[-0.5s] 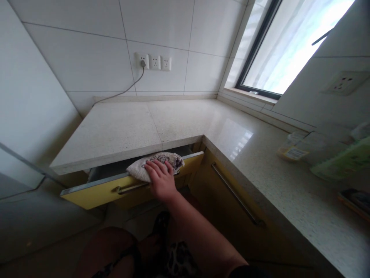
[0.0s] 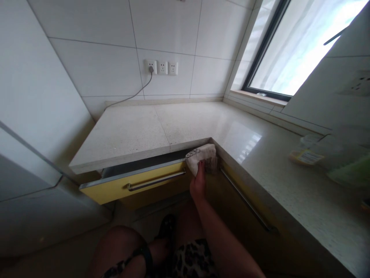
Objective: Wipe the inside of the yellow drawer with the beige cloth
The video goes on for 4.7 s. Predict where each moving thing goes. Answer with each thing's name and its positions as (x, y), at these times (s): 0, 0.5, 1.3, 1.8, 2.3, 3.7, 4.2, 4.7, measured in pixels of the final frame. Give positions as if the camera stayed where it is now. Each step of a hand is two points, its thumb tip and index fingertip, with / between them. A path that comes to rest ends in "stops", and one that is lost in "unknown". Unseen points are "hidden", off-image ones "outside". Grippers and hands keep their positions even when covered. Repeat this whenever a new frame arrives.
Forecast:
beige patterned cloth: (202, 158) (187, 168) (174, 159) (115, 173) (129, 173) (78, 189) (74, 198) (97, 195)
yellow drawer with metal handle: (151, 178) (156, 170) (155, 164) (151, 166) (151, 166) hidden hidden (160, 187)
right hand: (195, 176)/(199, 163) (182, 170)/(184, 166) (167, 170)/(166, 162) (109, 189)/(106, 187) (136, 184)/(127, 177) (74, 229)/(73, 209) (66, 210)/(77, 180) (103, 203)/(113, 182)

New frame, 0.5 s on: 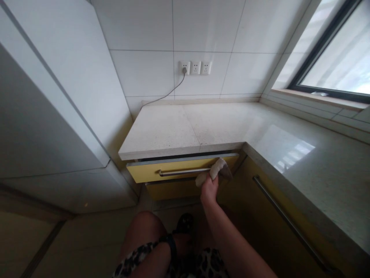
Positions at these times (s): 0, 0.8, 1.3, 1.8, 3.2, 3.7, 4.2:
beige patterned cloth: (214, 171) (204, 160) (150, 165) (161, 167) (125, 173) (122, 180) (137, 182)
yellow drawer with metal handle: (184, 168) (186, 163) (181, 164) (181, 164) hidden hidden (190, 185)
right hand: (210, 173)/(212, 169) (196, 170)/(195, 162) (145, 178)/(142, 176) (166, 178)/(159, 170) (121, 205)/(120, 188) (117, 189)/(124, 166) (142, 189)/(149, 172)

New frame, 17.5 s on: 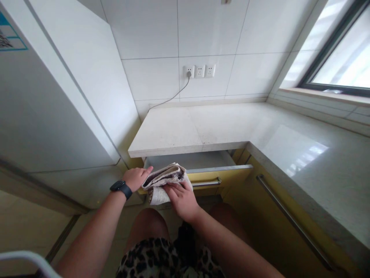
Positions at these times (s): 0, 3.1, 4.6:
beige patterned cloth: (166, 182) (242, 187) hidden
left hand: (152, 168)/(146, 180) (155, 171)/(147, 180) (158, 171)/(153, 154)
right hand: (172, 195)/(163, 187) (261, 186)/(251, 182) unknown

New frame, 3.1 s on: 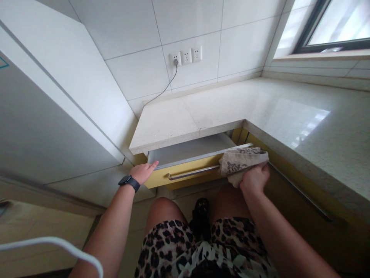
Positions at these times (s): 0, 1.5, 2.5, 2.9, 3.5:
beige patterned cloth: (242, 163) hidden (222, 147) (185, 86) (184, 116)
yellow drawer with metal handle: (195, 169) (192, 161) (187, 149) stops
left hand: (157, 163)/(152, 173) (160, 163)/(152, 147) (160, 153)/(152, 141) (159, 152)/(153, 141) (157, 149)/(152, 140)

